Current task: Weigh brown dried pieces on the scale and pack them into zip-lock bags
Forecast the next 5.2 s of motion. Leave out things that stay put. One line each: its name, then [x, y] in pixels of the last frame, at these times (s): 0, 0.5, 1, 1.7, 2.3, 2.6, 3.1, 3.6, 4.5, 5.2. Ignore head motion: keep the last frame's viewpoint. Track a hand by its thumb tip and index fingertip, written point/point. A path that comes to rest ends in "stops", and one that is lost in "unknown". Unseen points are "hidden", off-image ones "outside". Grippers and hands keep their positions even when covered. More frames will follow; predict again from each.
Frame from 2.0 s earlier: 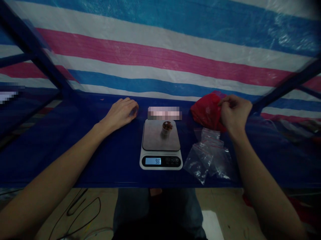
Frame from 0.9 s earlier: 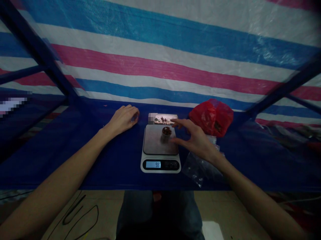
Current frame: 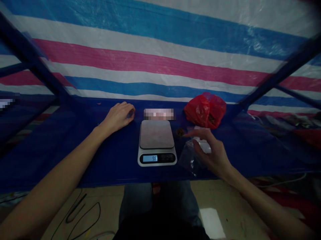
small clear plastic cup: [180, 133] [180, 133] [180, 133] [179, 130] [160, 130] [160, 130] [160, 130] [160, 130] [152, 121] [138, 114]
clear zip-lock bag: [130, 114] [130, 115] [130, 114] [132, 115] [131, 115] [132, 115] [132, 116] [134, 117] [137, 118] [134, 119]
portion of brown dried pieces: [180, 132] [180, 132] [180, 132] [179, 129] [160, 127] [160, 127] [160, 127] [160, 127] [152, 120] [135, 114]
left hand: [132, 115]/[134, 115] [132, 116]/[134, 115] [132, 116]/[134, 115] [133, 116]/[134, 116] [133, 116]/[135, 116] [134, 116]/[136, 116] [134, 117]/[135, 116] [135, 118]/[138, 117] [141, 119]/[143, 117] [141, 120]/[141, 115]
right hand: [190, 143]/[186, 135] [187, 168]/[182, 176] [192, 157]/[190, 166] [178, 132]/[181, 116] [169, 124]/[173, 103] [184, 111]/[184, 106] [188, 110]/[187, 105] [174, 123]/[171, 112] [152, 127]/[149, 118] [141, 116]/[136, 111]

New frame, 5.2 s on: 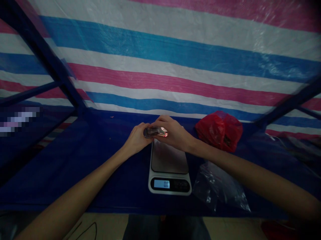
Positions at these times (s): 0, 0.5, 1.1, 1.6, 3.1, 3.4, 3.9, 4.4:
small clear plastic cup: [151, 133] [177, 118] hidden hidden hidden hidden hidden hidden
clear zip-lock bag: [146, 136] [145, 132] [168, 135] [172, 143] [181, 145] [179, 149] [181, 155] [180, 151]
portion of brown dried pieces: [148, 133] [157, 136] [168, 140] [172, 147] [181, 150] [179, 156] [181, 161] [179, 157]
left hand: [152, 137]/[153, 132] [156, 130]/[157, 128] [180, 124]/[173, 128] [180, 134]/[177, 135] [179, 133]/[178, 136] [183, 137]/[180, 139] [185, 140]/[182, 144] [183, 138]/[182, 140]
right hand: [154, 135]/[149, 130] [178, 121]/[170, 112] [188, 135]/[188, 135] [183, 136]/[183, 144] [189, 134]/[187, 138] [184, 137]/[179, 139] [183, 140]/[181, 147] [184, 138]/[180, 145]

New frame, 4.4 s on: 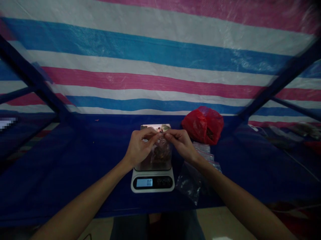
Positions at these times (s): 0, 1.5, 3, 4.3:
clear zip-lock bag: [161, 149] [104, 153] stops
portion of brown dried pieces: [161, 155] [100, 157] stops
left hand: [162, 136]/[162, 137] [106, 127]/[105, 126] [117, 122]/[118, 123] [118, 123]/[118, 123]
right hand: [163, 135]/[161, 142] [210, 150]/[200, 144] [186, 134]/[183, 134] [206, 128]/[200, 130]

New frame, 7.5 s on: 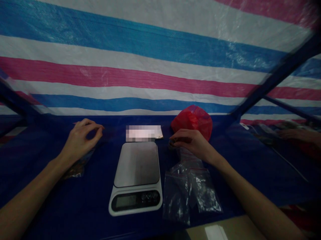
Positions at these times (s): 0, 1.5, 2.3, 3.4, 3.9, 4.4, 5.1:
right hand: [173, 143]/[169, 139] [173, 143]/[169, 144] [194, 134]/[187, 133] [199, 123]/[194, 123] [211, 118]/[210, 113] [173, 148]/[171, 143] [174, 143]/[172, 141]

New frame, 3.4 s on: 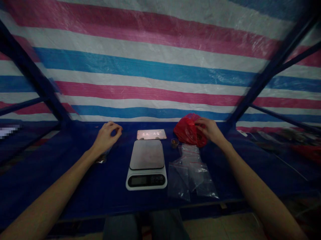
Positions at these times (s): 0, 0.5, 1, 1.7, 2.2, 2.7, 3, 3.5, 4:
right hand: [196, 126]/[192, 125] [202, 118]/[202, 115] [175, 143]/[173, 140] [176, 140]/[174, 139] [176, 138]/[174, 137] [175, 138]/[174, 137] [177, 133]/[173, 131] [176, 129]/[172, 132] [173, 138]/[166, 138]

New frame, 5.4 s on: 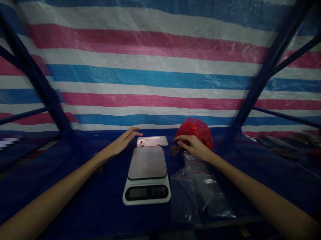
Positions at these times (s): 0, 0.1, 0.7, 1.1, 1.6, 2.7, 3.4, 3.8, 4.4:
left hand: [136, 133]/[142, 136] [139, 132]/[145, 136] [142, 130]/[148, 137] [143, 130]/[148, 137] [137, 131]/[144, 136] [131, 136]/[137, 134] [151, 145]/[154, 130] [147, 146]/[161, 133] [131, 145]/[144, 131]
right hand: [178, 142]/[173, 141] [178, 142]/[173, 142] [178, 143]/[173, 142] [179, 142]/[173, 141] [195, 131]/[190, 133] [199, 132]/[196, 130] [199, 132]/[196, 130] stops

